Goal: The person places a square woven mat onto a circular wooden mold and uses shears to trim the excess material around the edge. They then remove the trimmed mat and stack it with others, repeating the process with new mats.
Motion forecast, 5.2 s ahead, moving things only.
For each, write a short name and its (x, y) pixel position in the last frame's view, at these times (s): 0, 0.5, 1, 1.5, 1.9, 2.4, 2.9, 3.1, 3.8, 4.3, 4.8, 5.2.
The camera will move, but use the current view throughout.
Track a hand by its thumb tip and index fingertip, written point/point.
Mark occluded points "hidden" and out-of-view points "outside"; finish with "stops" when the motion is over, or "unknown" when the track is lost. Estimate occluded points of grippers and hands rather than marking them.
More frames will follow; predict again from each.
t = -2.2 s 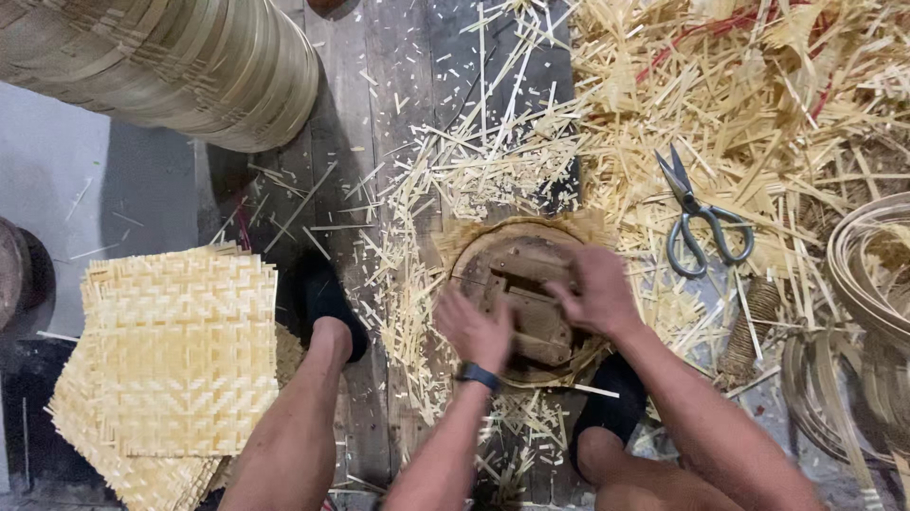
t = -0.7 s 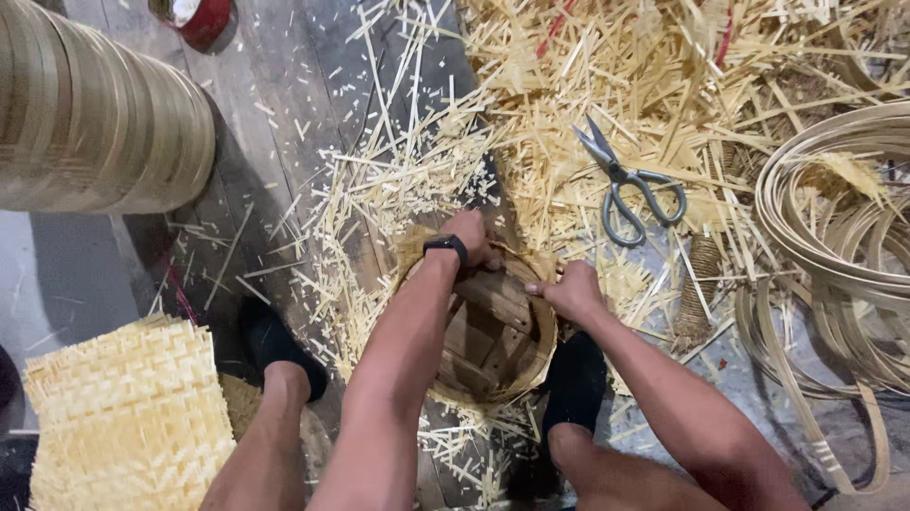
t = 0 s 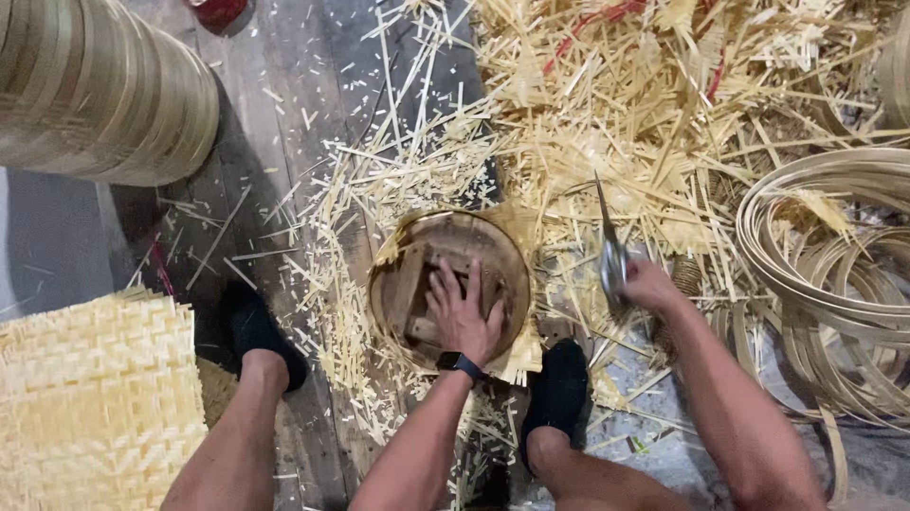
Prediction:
metal shears: (611, 253) (556, 303) (564, 286) (558, 270) (547, 258) (538, 265) (528, 253) (550, 261) (529, 254) (553, 264) (534, 259) (545, 264)
left hand: (501, 303)/(474, 258) (499, 307)/(478, 258) (486, 325)/(482, 266) (478, 341)/(491, 284) (478, 336)/(502, 296) (493, 318)/(454, 281) (480, 344)/(467, 293) (463, 341)/(469, 296) (497, 318)/(457, 265) (481, 352)/(483, 283) (513, 294)/(448, 277) (502, 329)/(466, 284)
right hand: (605, 289)/(615, 279) (546, 320)/(574, 324) (566, 295)/(588, 293) (554, 287)/(585, 278) (549, 275)/(565, 258) (539, 278)/(563, 251) (541, 265)/(556, 249) (555, 273)/(574, 264) (548, 271)/(561, 257) (559, 271)/(574, 259) (560, 262)/(568, 250) (557, 276)/(573, 254)

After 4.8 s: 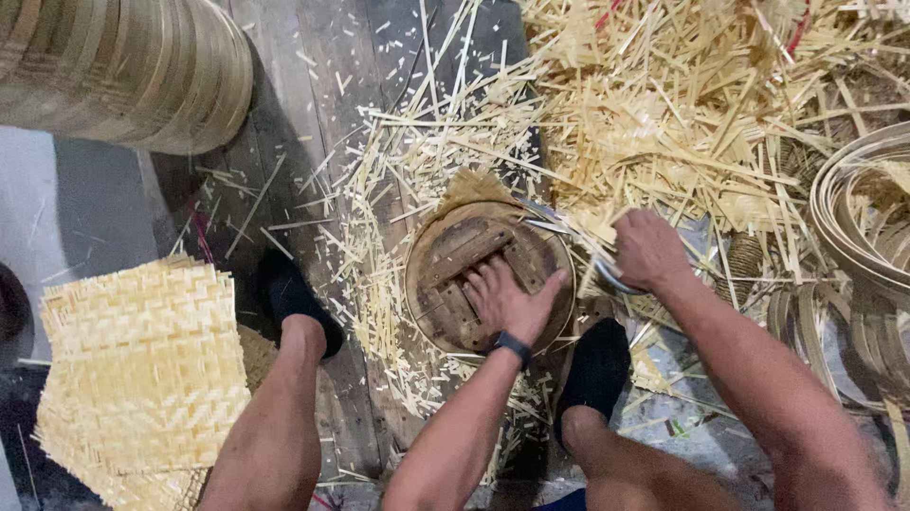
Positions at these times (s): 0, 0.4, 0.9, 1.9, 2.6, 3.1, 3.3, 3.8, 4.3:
metal shears: (583, 238) (596, 244) (573, 236) (562, 229) (680, 212) stops
round wooden mold: (489, 278) (490, 280) (496, 281) (493, 288) (501, 293) (496, 296) (488, 288) (499, 269) (496, 266)
round woven mat with bamboo rim: (489, 278) (490, 280) (496, 281) (494, 288) (502, 293) (496, 296) (488, 288) (499, 269) (495, 266)
left hand: (560, 276)/(490, 254) (545, 312)/(508, 262) (532, 339)/(519, 281) (507, 357)/(518, 295) (524, 202)/(515, 202) (498, 201)/(495, 206) (422, 245)/(417, 247) (420, 303)/(416, 309) (444, 320)/(445, 322)
right hand: (611, 243)/(621, 230) (608, 257)/(627, 235) (589, 250)/(605, 224) (586, 244)/(605, 226) (583, 270)/(596, 257) (564, 278)/(576, 280) (561, 306)/(569, 300) (575, 283)/(584, 276) (573, 277)/(582, 276)

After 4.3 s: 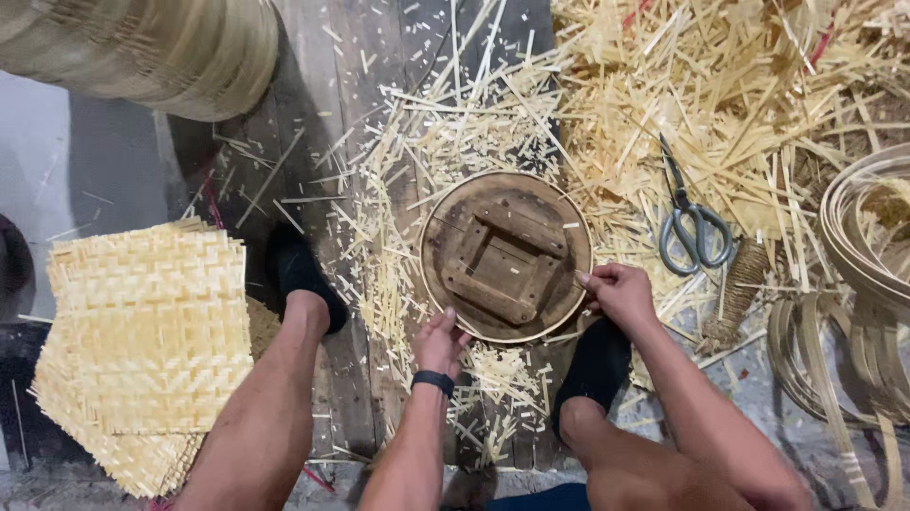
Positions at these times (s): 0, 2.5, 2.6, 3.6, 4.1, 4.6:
round wooden mold: (505, 257) (487, 236) (487, 236) (487, 236) (487, 236) hidden
round woven mat with bamboo rim: (505, 257) hidden outside hidden hidden hidden
square woven mat: (154, 332) (154, 332) (154, 332) (174, 325) (164, 251) (501, 247)
right hand: (582, 271)/(591, 270) (589, 299)/(577, 306) (590, 298)/(576, 304) (586, 307)/(578, 314) (596, 283)/(581, 287) (584, 251)/(586, 239)

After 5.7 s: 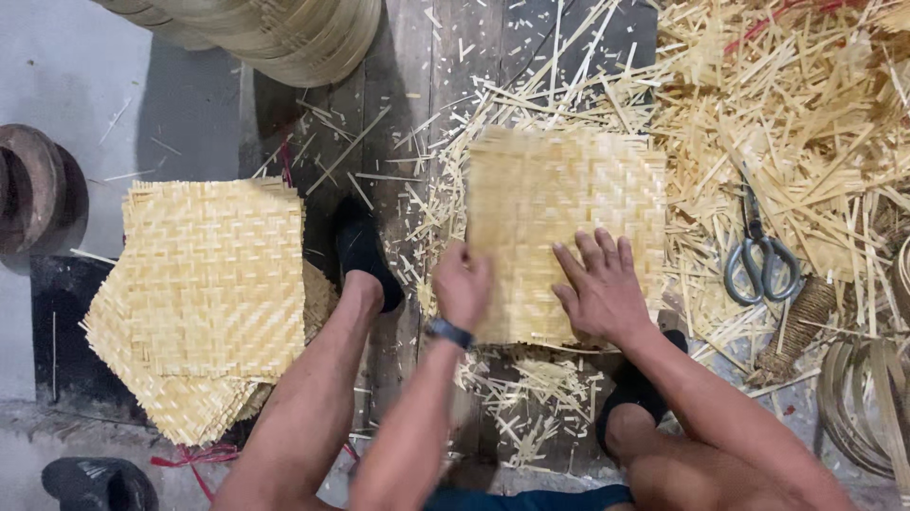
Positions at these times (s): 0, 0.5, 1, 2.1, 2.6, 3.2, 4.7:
square woven mat: (566, 237) (551, 233) (538, 229) (558, 223) stops
thin bamboo hoop: hidden hidden outside (632, 261) (623, 215) (568, 233) (578, 246)
left hand: (485, 262)/(483, 256) (478, 245)/(457, 254) (475, 235)/(453, 239) (487, 209)/(498, 235) (456, 221)/(482, 223) (470, 230)/(466, 225) (506, 222)/(491, 200)
right hand: (557, 288)/(561, 246) (747, 248)/(788, 220) outside (800, 238)/(785, 203) (797, 234)/(789, 189) (672, 237)/(679, 223) (676, 242)/(680, 236)

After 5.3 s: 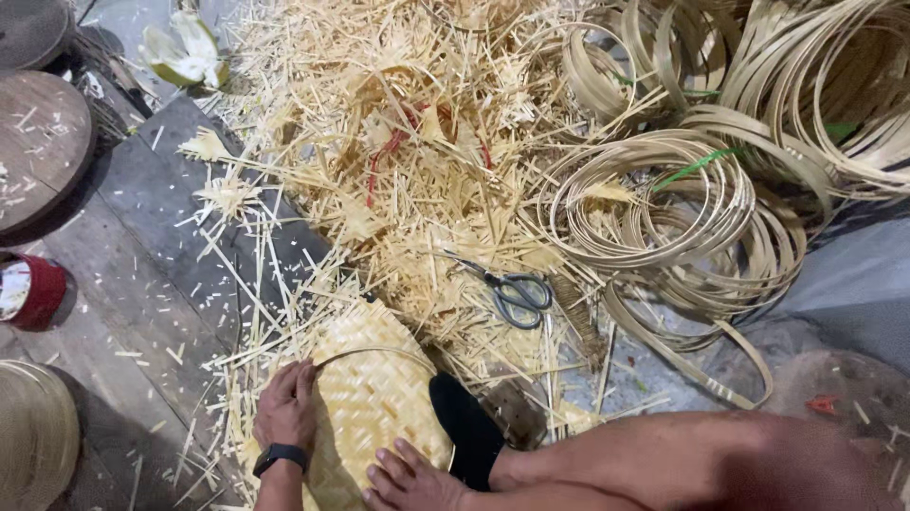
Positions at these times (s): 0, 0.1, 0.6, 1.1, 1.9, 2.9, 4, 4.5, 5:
metal shears: (506, 288) (506, 288) (506, 288) (506, 288) (506, 288) (506, 288) (506, 288) (506, 288) (509, 308)
square woven mat: (373, 405) (376, 411) (388, 417) (367, 421) (365, 436) (337, 432) (409, 457) (406, 461) (418, 466)
thin bamboo hoop: (378, 423) (380, 428) (387, 423) (365, 420) (365, 441) (337, 435) (409, 457) (406, 461) (418, 466)
left hand: (308, 369)/(309, 364) (308, 368)/(311, 365) (317, 363)/(319, 363) (304, 369)/(299, 391) (263, 439)/(274, 452) (233, 503)/(211, 506) (316, 505)/outside (391, 497)/(340, 476) (414, 434)/(351, 457)
right hand: (391, 493)/(367, 490) (386, 489)/(365, 489) (333, 363)/(340, 355) (345, 341)/(367, 362) (399, 342)/(405, 335) (581, 384)/(590, 389) (448, 371)/(453, 366) (424, 443)/(381, 415) (510, 344)/(518, 320)

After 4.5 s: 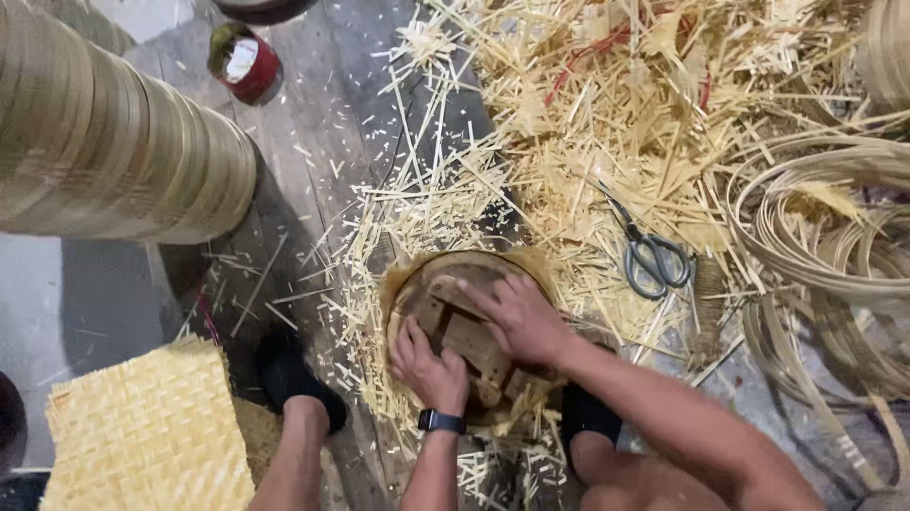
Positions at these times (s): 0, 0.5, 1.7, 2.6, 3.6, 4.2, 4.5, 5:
metal shears: (643, 246) (628, 245) (563, 301) (559, 288) (528, 267) (551, 279) (523, 273) (541, 284)
left hand: (446, 356)/(412, 320) (483, 317)/(425, 310) (505, 333)/(481, 284) (496, 367)/(505, 310) (505, 368)/(482, 314) (480, 350)/(454, 306) (504, 324)/(444, 287) (497, 359)/(470, 295)
right hand: (491, 329)/(463, 287) (610, 281)/(631, 261) (571, 313)/(589, 304) (560, 300)/(577, 287) (554, 274)/(559, 269) (560, 294)/(576, 276) (539, 290)/(552, 276) (567, 278)/(570, 278)

